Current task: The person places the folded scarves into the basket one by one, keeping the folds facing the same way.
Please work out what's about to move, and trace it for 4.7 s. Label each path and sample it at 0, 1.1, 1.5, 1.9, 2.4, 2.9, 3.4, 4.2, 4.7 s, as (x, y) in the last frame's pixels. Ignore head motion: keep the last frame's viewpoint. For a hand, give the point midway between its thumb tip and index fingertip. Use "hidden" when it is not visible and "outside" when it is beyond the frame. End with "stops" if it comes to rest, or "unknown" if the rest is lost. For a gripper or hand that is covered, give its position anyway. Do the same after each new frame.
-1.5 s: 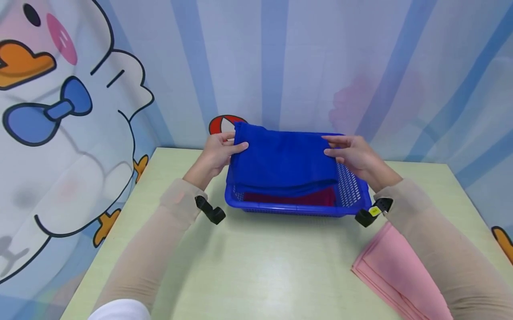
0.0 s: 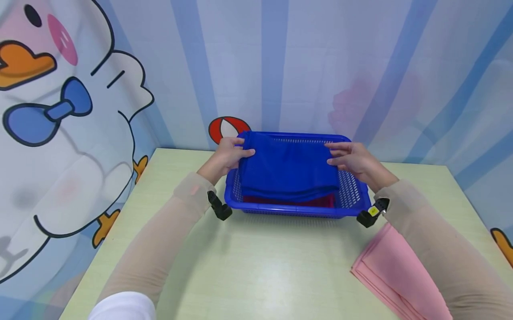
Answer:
folded blue scarf: (289, 168) (290, 174) (291, 177) (291, 178) stops
left hand: (250, 147) (253, 151) (256, 154) (255, 154) (255, 149) (258, 149) (263, 150) (279, 156) (292, 160)
right hand: (321, 153) (315, 160) (316, 163) (315, 165) (319, 160) (327, 158) (334, 158) (361, 167) (380, 179)

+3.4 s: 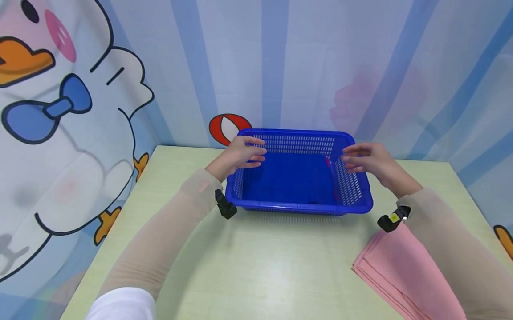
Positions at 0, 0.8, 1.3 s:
left hand: (264, 148) (280, 154) (294, 157)
right hand: (336, 155) (363, 164) (382, 177)

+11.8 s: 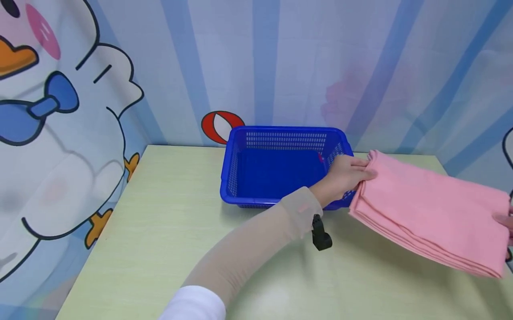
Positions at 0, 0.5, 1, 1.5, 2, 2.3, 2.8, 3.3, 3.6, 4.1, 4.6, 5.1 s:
folded pink scarf: (433, 213) (414, 202) (390, 187) (367, 179) (348, 170) (338, 166) (323, 163) (311, 159) (307, 160) (302, 160) (297, 163) (294, 165)
left hand: (363, 167) (348, 162) (327, 154) (309, 149) (293, 144) (283, 142) (270, 141) (261, 139) (258, 139) (254, 141) (253, 145) (252, 148)

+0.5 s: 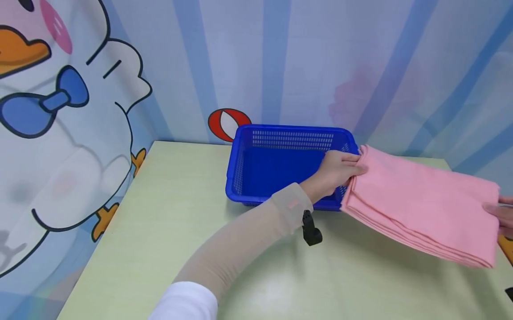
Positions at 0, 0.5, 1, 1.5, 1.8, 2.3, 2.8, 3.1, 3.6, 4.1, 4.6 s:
folded pink scarf: (423, 206) (397, 190) (375, 181) (356, 172) (345, 167) (330, 164) (318, 160) (313, 160) (308, 160) (304, 163) (300, 165)
left hand: (356, 163) (334, 155) (316, 149) (300, 144) (290, 142) (277, 140) (268, 138) (265, 138) (261, 140) (259, 144) (258, 146)

